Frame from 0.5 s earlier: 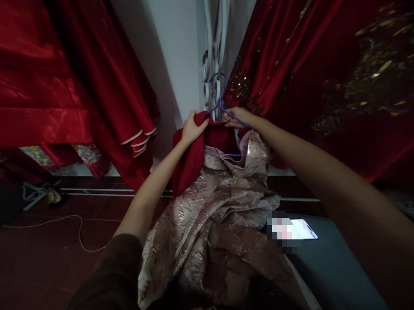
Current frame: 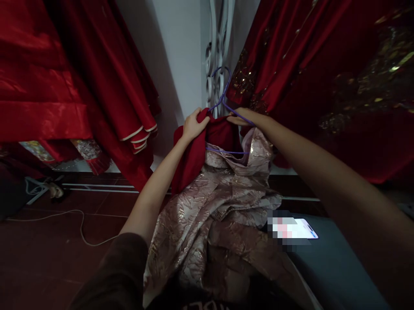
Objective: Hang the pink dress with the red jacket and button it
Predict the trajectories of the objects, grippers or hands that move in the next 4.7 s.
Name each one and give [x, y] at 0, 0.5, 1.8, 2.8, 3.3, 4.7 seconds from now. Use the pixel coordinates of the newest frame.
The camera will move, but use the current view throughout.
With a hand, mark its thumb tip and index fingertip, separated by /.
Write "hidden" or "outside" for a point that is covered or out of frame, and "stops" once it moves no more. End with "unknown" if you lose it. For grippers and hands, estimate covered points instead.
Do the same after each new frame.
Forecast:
red jacket: [202, 145] [210, 136] [220, 132] [222, 136] stops
purple wire hanger: [221, 129] [223, 124] [224, 122] [224, 104] stops
left hand: [209, 117]/[206, 117] [206, 120]/[204, 119] [206, 123]/[200, 118] [218, 154]/[212, 145] [217, 155]/[216, 152] [222, 156]/[225, 152]
right hand: [226, 120]/[232, 123] [249, 125]/[247, 121] [232, 142]/[237, 138] [222, 153]/[220, 148] [222, 153]/[218, 150] [236, 159]/[227, 144]

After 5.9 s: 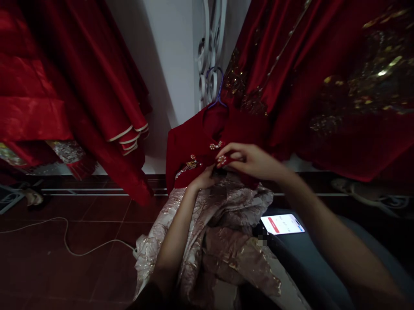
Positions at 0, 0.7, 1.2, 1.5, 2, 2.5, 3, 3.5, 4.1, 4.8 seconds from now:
left hand: [222, 179]/[221, 165] [191, 159]/[190, 160] [186, 158]/[187, 162] [186, 159]/[189, 161] [189, 159]/[191, 161] [195, 163]/[193, 159] [195, 164]/[193, 161] [198, 171]/[196, 169] [199, 178]/[200, 175] [202, 179]/[199, 177]
right hand: [231, 155]/[223, 147] [202, 161]/[197, 157] [201, 166]/[200, 162] [200, 167]/[199, 162] [198, 163]/[195, 158] [198, 162]/[195, 157] [199, 163]/[199, 158] [219, 177]/[218, 173] [219, 179]/[220, 174] [205, 177]/[205, 175]

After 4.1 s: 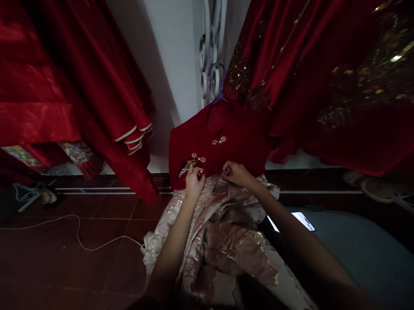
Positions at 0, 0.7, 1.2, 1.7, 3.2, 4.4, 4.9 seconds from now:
right hand: [222, 176]/[224, 171] [208, 174]/[208, 172] [208, 175]/[207, 173] [209, 179]/[210, 173] [215, 181]/[213, 177] stops

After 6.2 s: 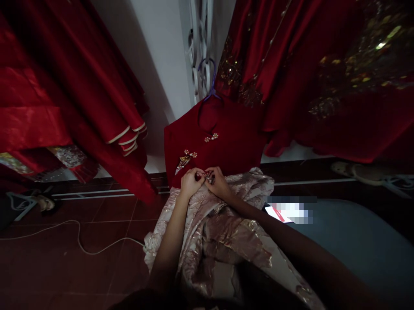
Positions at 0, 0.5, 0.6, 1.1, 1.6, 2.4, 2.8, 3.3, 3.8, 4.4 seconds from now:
left hand: [202, 178]/[204, 175] [194, 163]/[194, 162] [190, 159]/[191, 158] [192, 158]/[194, 158] [195, 157]/[195, 156] [215, 142]/[213, 139] [215, 141]/[214, 139] [214, 139]/[211, 137] [214, 136]/[211, 137] [214, 136]/[210, 133]
right hand: [207, 181]/[206, 172] [211, 178]/[210, 175] [211, 178]/[210, 176] [214, 181]/[214, 178] [214, 181]/[213, 179] [212, 180]/[215, 179] [213, 180]/[215, 179] [212, 181]/[213, 178] [217, 149]/[219, 154] [220, 127]/[221, 131]

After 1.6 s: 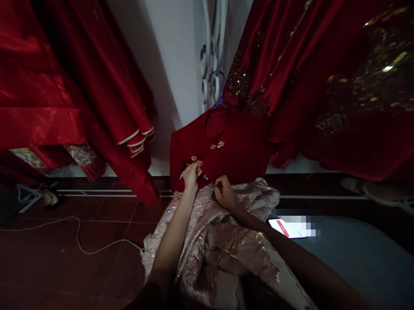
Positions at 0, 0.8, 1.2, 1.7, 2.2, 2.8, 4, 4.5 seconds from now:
red jacket: [218, 148] [219, 148] [219, 149] [219, 147] [218, 147] [220, 150] [218, 130] [223, 127]
left hand: [199, 163]/[200, 162] [220, 150]/[219, 147] [221, 149]/[220, 146] [220, 146]/[217, 144] [219, 144]/[216, 144] [220, 144]/[216, 140] [190, 134]/[191, 132] [183, 130]/[186, 129]
right hand: [217, 188]/[217, 186] [216, 187]/[219, 186] [216, 187]/[219, 186] [216, 188]/[217, 185] [222, 157]/[224, 161] [226, 136]/[228, 139] unknown

